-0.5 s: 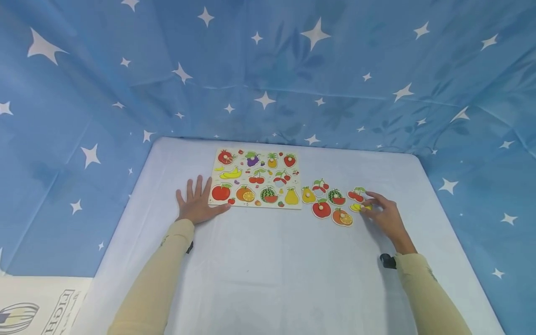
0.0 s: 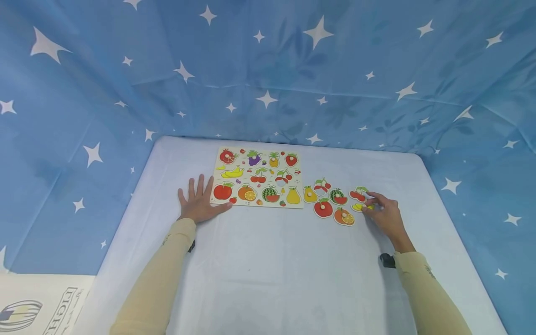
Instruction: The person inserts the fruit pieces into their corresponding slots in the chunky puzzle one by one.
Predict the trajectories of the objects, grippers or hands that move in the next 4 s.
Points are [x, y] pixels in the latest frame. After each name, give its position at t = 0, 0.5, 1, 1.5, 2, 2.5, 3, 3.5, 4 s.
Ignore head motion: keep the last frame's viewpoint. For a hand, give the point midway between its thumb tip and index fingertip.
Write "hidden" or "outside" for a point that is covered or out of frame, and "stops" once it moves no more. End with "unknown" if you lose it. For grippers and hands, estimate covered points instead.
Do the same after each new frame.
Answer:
yellow banana puzzle piece: [363, 207] [364, 208] [358, 196] [331, 184] [300, 176] [272, 174] [243, 173] [230, 174] [227, 173]
right hand: [371, 202] [375, 202] [368, 191] [340, 178] [307, 170] [279, 166] [249, 165] [234, 166] [233, 165]

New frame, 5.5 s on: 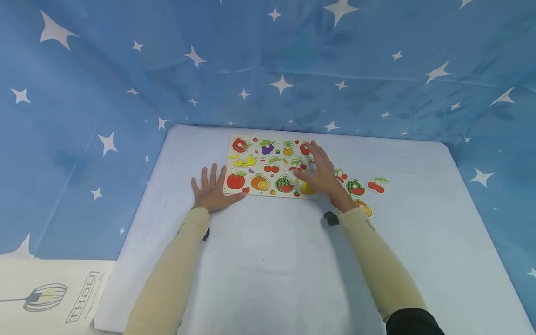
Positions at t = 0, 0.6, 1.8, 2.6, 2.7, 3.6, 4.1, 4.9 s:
red cherry puzzle piece: [377, 185] [377, 185] [377, 185] [378, 184] [378, 184] [378, 184] [377, 184] [366, 176]
right hand: [305, 157] [354, 169] [387, 179] [386, 177] [386, 177] [386, 178] [386, 177] [376, 167]

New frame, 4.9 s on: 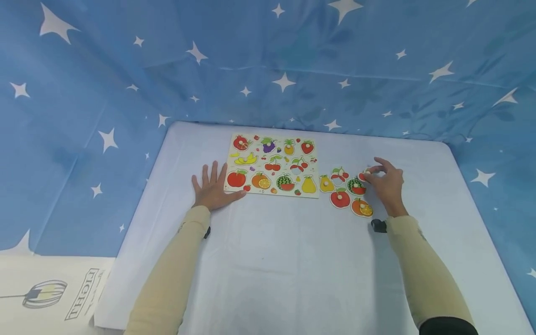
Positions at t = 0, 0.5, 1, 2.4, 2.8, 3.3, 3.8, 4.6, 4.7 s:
red cherry puzzle piece: [366, 175] [348, 170] [325, 164] [272, 164] stops
right hand: [376, 167] [355, 160] [331, 155] [276, 155] [275, 155] [275, 155] [273, 148] [305, 143] [309, 144]

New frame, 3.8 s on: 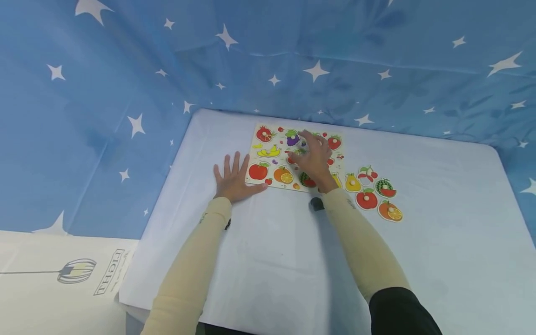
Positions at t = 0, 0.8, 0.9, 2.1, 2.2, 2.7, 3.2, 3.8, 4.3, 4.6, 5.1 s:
red and white lychee puzzle piece: [368, 174] [368, 174] [368, 174] [368, 174] [368, 174] [368, 173] [368, 174] [367, 173] [360, 165] [347, 163] [327, 162]
right hand: [298, 142] [335, 138] [338, 139] [387, 162] [384, 163] [377, 166] [376, 167] [376, 166] [370, 156] [357, 153] [336, 152]

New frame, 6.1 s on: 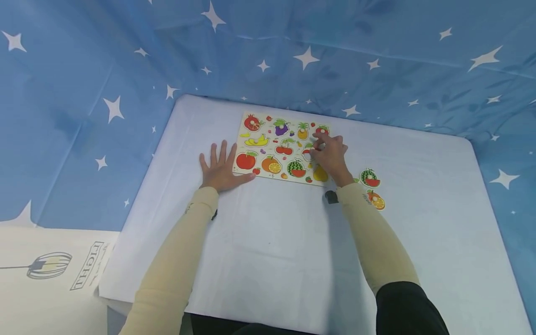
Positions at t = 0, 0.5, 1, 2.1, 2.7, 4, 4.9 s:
red apple puzzle piece: [352, 189] [352, 189] [352, 189] [352, 189] [352, 189] [352, 187] [341, 183]
right hand: [317, 143] [315, 141] [333, 137] [363, 163] [373, 177] [357, 181] [346, 176]

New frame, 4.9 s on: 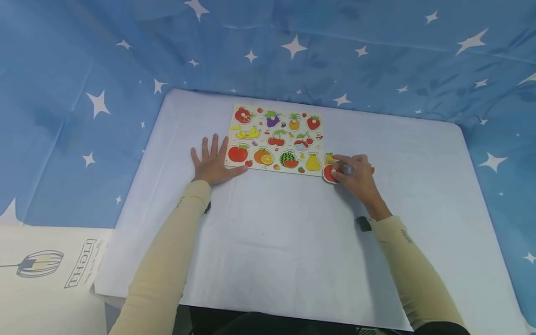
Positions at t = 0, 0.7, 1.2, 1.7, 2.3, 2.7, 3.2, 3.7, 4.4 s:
red apple puzzle piece: [332, 173] [303, 162] [275, 158] [252, 156] [238, 154] stops
right hand: [337, 167] [306, 155] [277, 150] [253, 147] [238, 145] [235, 145] [236, 140] [289, 139] [367, 160]

